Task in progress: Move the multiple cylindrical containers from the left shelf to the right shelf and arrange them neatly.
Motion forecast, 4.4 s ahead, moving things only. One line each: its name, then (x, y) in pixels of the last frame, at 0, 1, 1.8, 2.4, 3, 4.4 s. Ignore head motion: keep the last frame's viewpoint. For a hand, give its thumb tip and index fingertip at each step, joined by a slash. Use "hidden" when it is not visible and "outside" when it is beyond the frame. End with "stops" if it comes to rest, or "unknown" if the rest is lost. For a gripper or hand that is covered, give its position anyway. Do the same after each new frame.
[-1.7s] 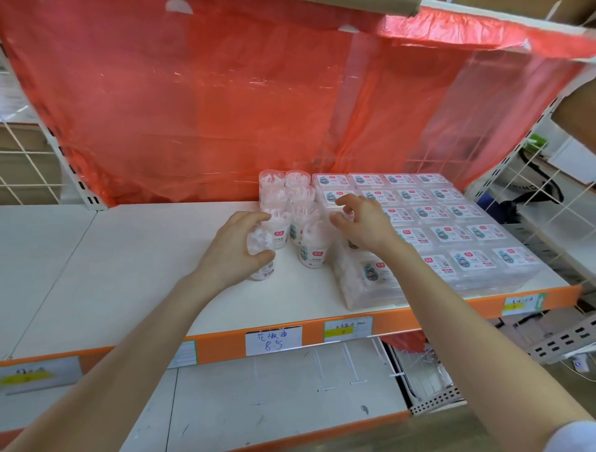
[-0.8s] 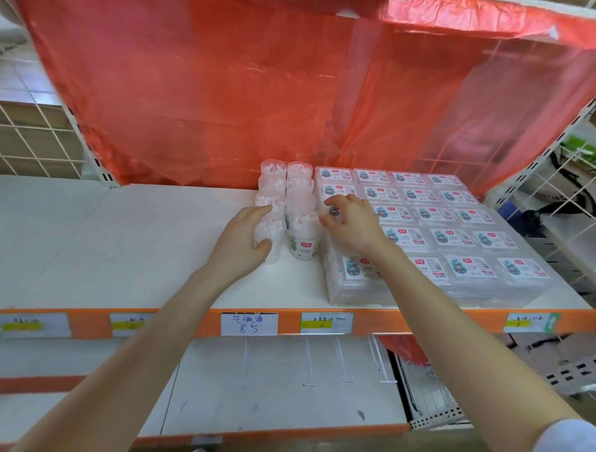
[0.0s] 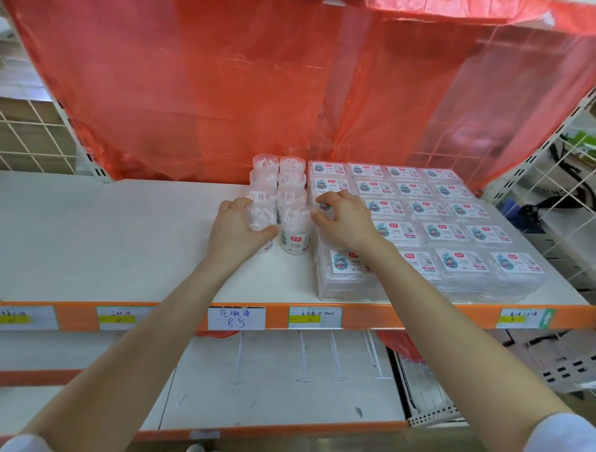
left hand: (275, 226)/(250, 199) (259, 219)/(250, 195) (259, 205)/(248, 185) (247, 194)/(273, 199) (240, 188)/(254, 188) outside
right hand: (313, 209)/(317, 199) (296, 226)/(300, 196) (291, 222)/(296, 192) (297, 205)/(296, 191) (295, 198)/(295, 184) outside

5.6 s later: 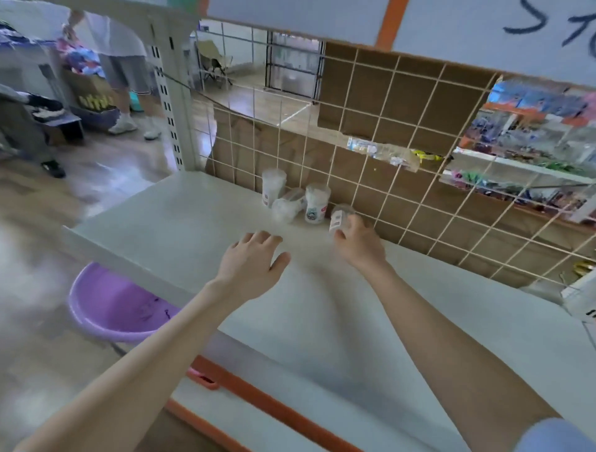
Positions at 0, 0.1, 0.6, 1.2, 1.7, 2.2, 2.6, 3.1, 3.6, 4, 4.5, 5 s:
clear cylindrical container with label: (340, 220) (338, 214) (333, 221) (261, 215) (244, 213) (245, 232) (245, 232) (244, 217) (249, 218) (272, 248) (433, 393) outside
clear cylindrical container with label: (317, 203) (317, 203) (317, 203) (317, 203) (315, 205) (323, 194) (314, 197) (315, 240) (319, 253) (339, 271) (539, 440) outside
left hand: (286, 249)/(280, 234) (279, 241)/(275, 225) (300, 219)/(302, 213) (278, 214)/(276, 190) (258, 219)/(263, 192) (283, 201)/(286, 169) (294, 206)/(297, 177) (254, 215)/(254, 185) (254, 232)/(248, 199) (282, 261)/(276, 223) (441, 416)/(437, 347) outside
right hand: (337, 229)/(349, 219) (332, 220)/(351, 217) (345, 227)/(341, 231) (320, 228)/(322, 221) (309, 196)/(319, 181) (326, 181)/(340, 170) (322, 182)/(316, 193) (301, 237)/(327, 214) (303, 257)/(332, 226) (323, 275)/(356, 243) (515, 449)/(567, 408) outside

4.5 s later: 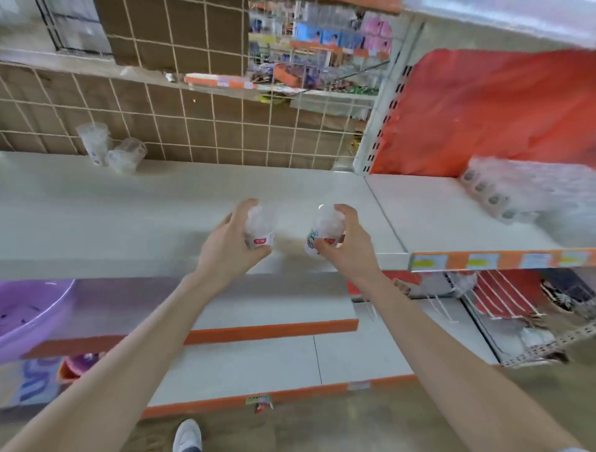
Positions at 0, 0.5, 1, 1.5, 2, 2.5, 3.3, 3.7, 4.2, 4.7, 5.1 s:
clear cylindrical container with label: (260, 228) (397, 246) (460, 222) (479, 209) (476, 203) (456, 198) (453, 204) (452, 198) (454, 198) stops
clear cylindrical container with label: (325, 230) (459, 262) (509, 237) (517, 216) (523, 195) (508, 179) (490, 161) (474, 163) (466, 165) stops
left hand: (272, 242)/(257, 202) (402, 263)/(393, 219) (461, 235)/(457, 202) (483, 223)/(477, 191) (477, 215)/(466, 184) (454, 209)/(445, 181) (481, 177)/(470, 160) (460, 180)/(450, 167) (456, 174)/(447, 165) (458, 177)/(449, 167) (463, 181)/(455, 174)
right hand: (313, 239)/(332, 206) (442, 267)/(467, 238) (494, 242)/(518, 219) (505, 223)/(521, 200) (510, 203)/(514, 175) (501, 186)/(500, 162) (490, 158)/(489, 147) (469, 165)/(465, 149) (459, 165)/(456, 154) stops

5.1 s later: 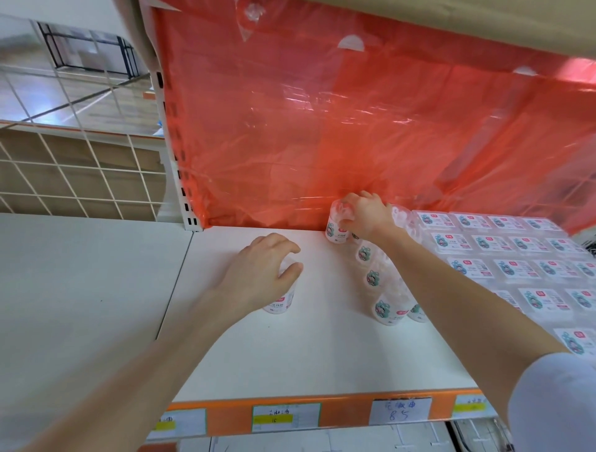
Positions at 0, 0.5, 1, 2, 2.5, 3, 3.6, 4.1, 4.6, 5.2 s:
clear cylindrical container with label: (281, 290) (283, 286) (328, 251) (340, 242) (344, 240) (346, 239) (340, 243) (340, 243) (340, 243) hidden
left hand: (299, 258)/(300, 242) (296, 286)/(299, 236) (336, 251)/(340, 216) (340, 244)/(334, 211) (344, 242)/(337, 213) (348, 242)/(339, 214) (319, 254)/(300, 229) (175, 326)/(148, 296) outside outside
right hand: (342, 221)/(342, 200) (349, 218)/(350, 204) (387, 224)/(389, 211) (375, 227)/(372, 215) (374, 227)/(371, 216) (375, 227)/(372, 215) (354, 222)/(351, 205) (206, 297)/(206, 271) outside outside

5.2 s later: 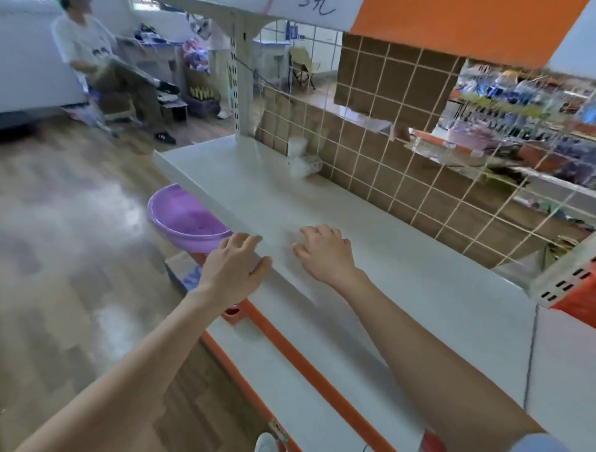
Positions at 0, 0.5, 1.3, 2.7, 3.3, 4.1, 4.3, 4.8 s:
clear cylindrical container with label: (306, 167) (306, 167) (303, 162) (285, 162) (307, 179) (296, 171) (291, 175) (291, 175)
clear cylindrical container with label: (296, 152) (296, 152) (296, 152) (296, 152) (296, 152) (296, 156) (292, 150) (281, 145)
left hand: (267, 255)/(259, 234) (268, 194)/(263, 182) (247, 163)/(251, 155) (275, 168)/(283, 155) (288, 156)/(291, 141) (290, 147)/(292, 137) (280, 140)/(287, 128) (266, 123)/(275, 124)
right hand: (297, 241)/(302, 228) (294, 201)/(302, 196) (287, 167)/(298, 152) (295, 161)/(296, 160) (306, 181)/(324, 168) (310, 160)/(323, 155) (298, 145)/(307, 142) (275, 143)/(272, 141)

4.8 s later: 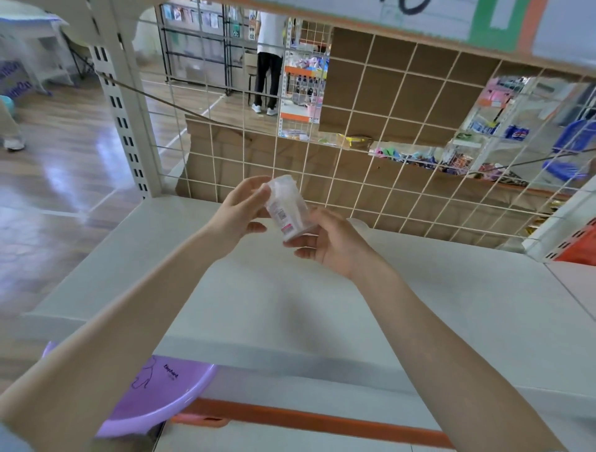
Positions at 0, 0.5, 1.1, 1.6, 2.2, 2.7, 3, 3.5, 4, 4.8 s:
clear cylindrical container with label: (342, 251) (342, 251) (349, 241) (349, 242) (463, 297) outside outside outside outside outside
clear cylindrical container with label: (290, 208) (278, 227) (285, 255) (281, 251) (402, 295) outside outside outside outside outside
left hand: (272, 189)/(277, 184) (281, 212)/(274, 197) (302, 244)/(276, 224) (289, 247)/(289, 222) (411, 284)/(396, 254) outside outside outside outside outside
right hand: (299, 215)/(290, 212) (337, 210)/(330, 204) (352, 230)/(356, 217) (344, 235)/(351, 220) (463, 287)/(470, 264) outside outside outside outside outside

